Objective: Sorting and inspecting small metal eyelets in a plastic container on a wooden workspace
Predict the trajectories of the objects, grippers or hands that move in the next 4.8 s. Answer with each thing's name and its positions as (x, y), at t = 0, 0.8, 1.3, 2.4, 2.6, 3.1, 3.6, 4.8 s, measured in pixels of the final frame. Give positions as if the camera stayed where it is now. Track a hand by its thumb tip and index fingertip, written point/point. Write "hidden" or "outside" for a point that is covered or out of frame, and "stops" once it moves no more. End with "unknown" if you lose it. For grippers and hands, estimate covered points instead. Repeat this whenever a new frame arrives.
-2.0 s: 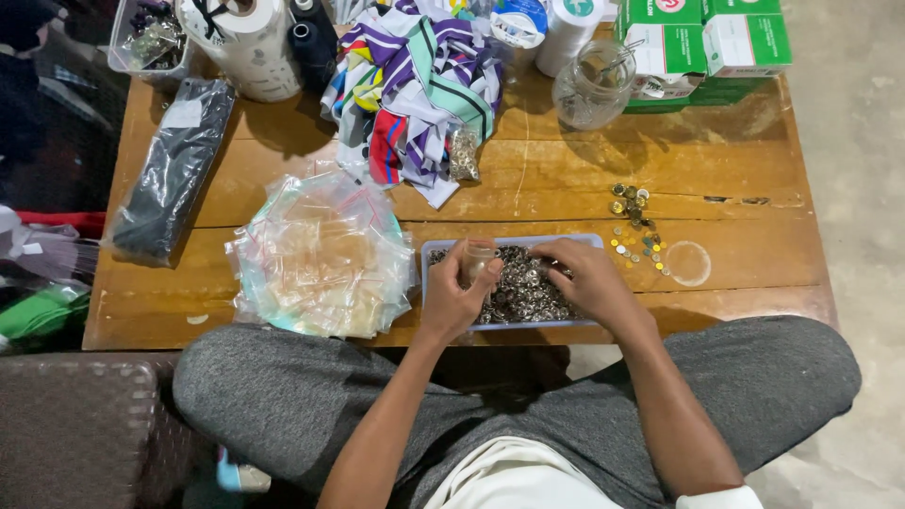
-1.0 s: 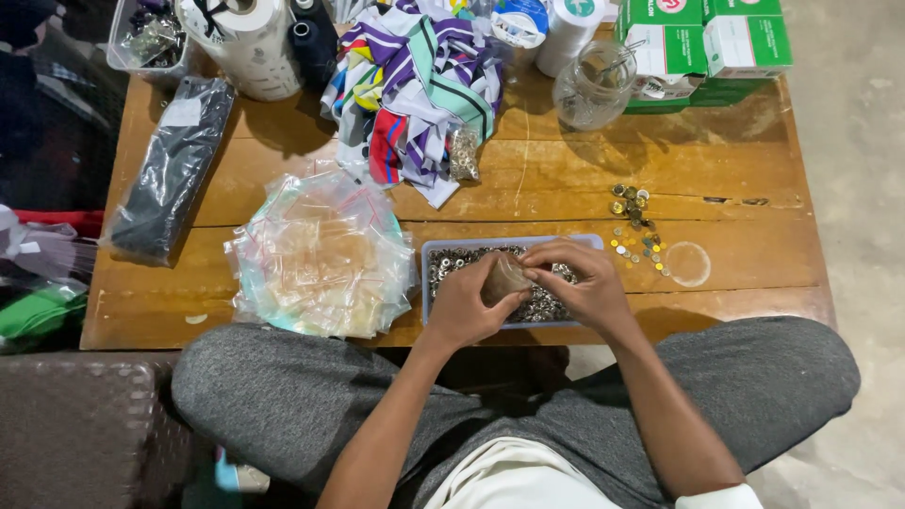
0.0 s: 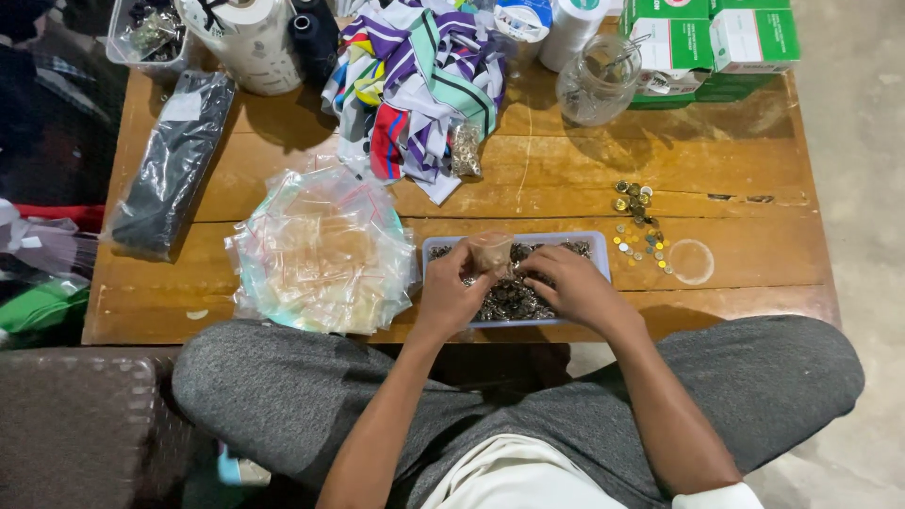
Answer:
small clear zip bag: (489, 256) (485, 251) (485, 251) (492, 263) (495, 265) (503, 272) (483, 261) (486, 264)
left hand: (505, 272)/(489, 255) (503, 266)/(487, 260) (500, 265)/(492, 259) (523, 279)/(497, 256) (510, 283)/(498, 261) (524, 293)/(512, 264) (502, 259)/(499, 257) (507, 264)/(501, 258)
right hand: (526, 283)/(520, 270) (530, 273)/(522, 256) (529, 277)/(531, 264) (531, 276)/(526, 260) (529, 275)/(526, 257) (528, 269)/(526, 254) (533, 265)/(525, 254) (529, 278)/(523, 269)

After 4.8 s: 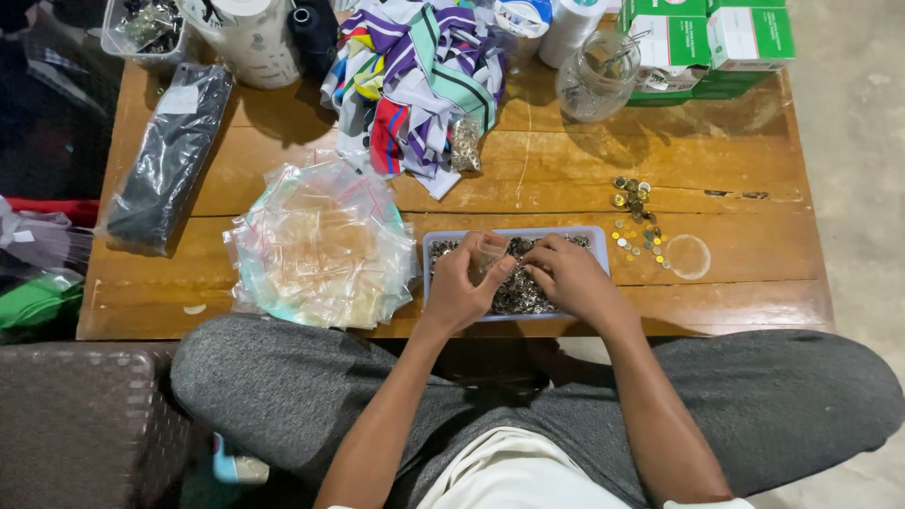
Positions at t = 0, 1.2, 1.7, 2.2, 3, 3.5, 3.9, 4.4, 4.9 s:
small clear zip bag: (489, 257) (502, 263) (512, 260) (503, 259) (490, 260) (490, 258) (492, 260) (492, 273) (498, 282)
left hand: (510, 257)/(503, 251) (525, 285)/(509, 257) (518, 283)/(518, 255) (501, 280)/(502, 258) (496, 278)/(492, 262) (507, 270)/(492, 265) (513, 271)/(493, 264) (512, 282)/(509, 271) (524, 287)/(521, 271)
right hand: (530, 272)/(524, 263) (514, 255)/(508, 246) (529, 264)/(523, 252) (543, 255)/(536, 231) (545, 271)/(539, 255) (527, 260)/(529, 250) (526, 270)/(519, 257) (516, 280)/(516, 265) (518, 283)/(522, 273)

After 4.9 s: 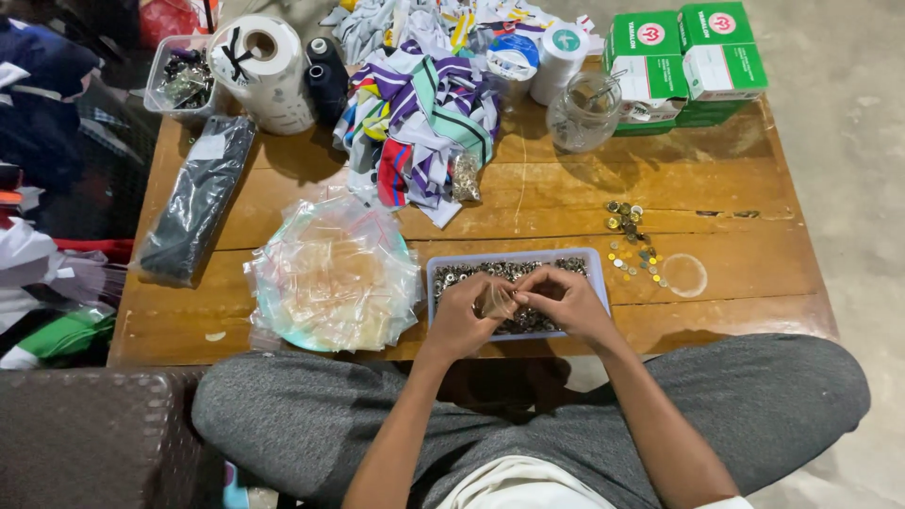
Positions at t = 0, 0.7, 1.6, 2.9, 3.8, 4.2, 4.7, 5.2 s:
small clear zip bag: (496, 300) (499, 303) (498, 300) (479, 276) (489, 280) stops
left hand: (520, 303)/(516, 288) (516, 304)/(511, 288) (517, 306)/(508, 288) (499, 282)/(474, 265) (512, 297)/(500, 267) stops
right hand: (516, 300)/(519, 291) (517, 298)/(520, 295) (513, 297)/(507, 289) (526, 291)/(521, 275) (530, 298)/(520, 290) (537, 303)/(523, 290) (541, 299)/(527, 284) (530, 295)/(524, 285)

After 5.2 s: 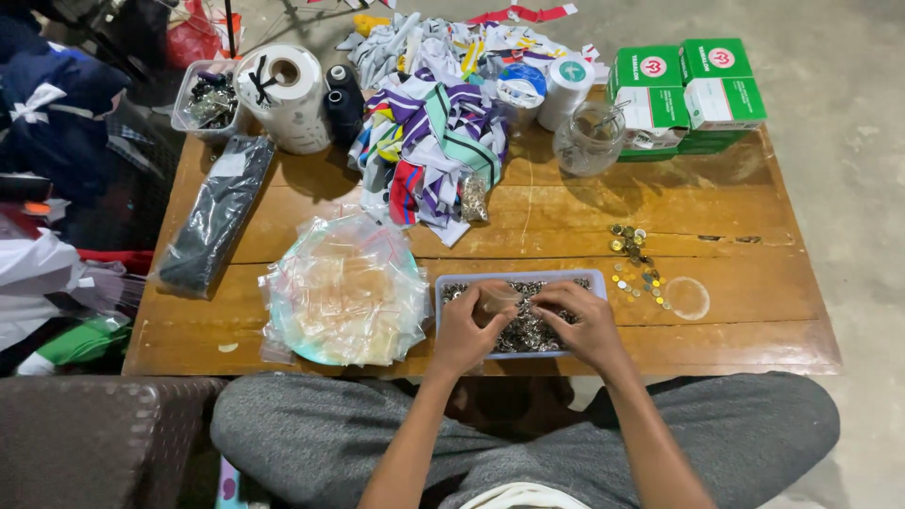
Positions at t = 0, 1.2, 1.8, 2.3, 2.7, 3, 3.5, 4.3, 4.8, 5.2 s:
small clear zip bag: (496, 300) (490, 302) (481, 299) (482, 298) (484, 296) (482, 296) (494, 303) (503, 316) (503, 319) (464, 307)
left hand: (519, 310)/(506, 286) (506, 303)/(505, 291) (500, 294)/(495, 282) (498, 296)/(495, 284) (500, 293)/(495, 284) (502, 295)/(495, 282) (521, 322)/(507, 289) (526, 325)/(519, 307) (518, 328)/(516, 309) (486, 291)/(476, 289)
right hand: (535, 311)/(530, 301) (522, 299)/(517, 291) (528, 306)/(520, 297) (533, 309)/(520, 297) (523, 320)/(524, 312) (529, 306)/(528, 300) (530, 310)/(532, 296) (535, 307)/(538, 297) (518, 309)/(509, 303) (509, 301)/(504, 285)

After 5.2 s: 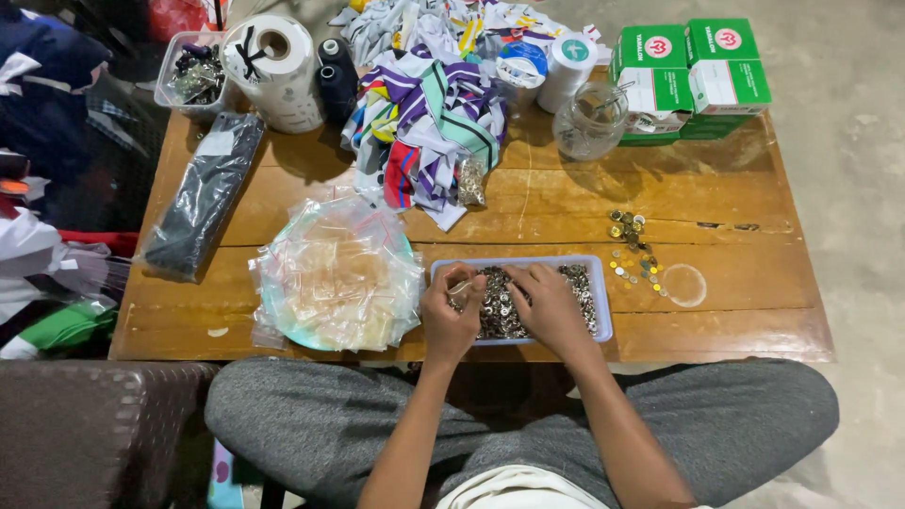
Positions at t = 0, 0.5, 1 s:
small clear zip bag: (462, 293) (468, 293) (491, 293)
left hand: (486, 277)/(475, 275) (492, 278)/(480, 276) (514, 299)/(498, 284)
right hand: (508, 286)/(503, 270) (494, 274)/(498, 274) (509, 282)/(509, 278)

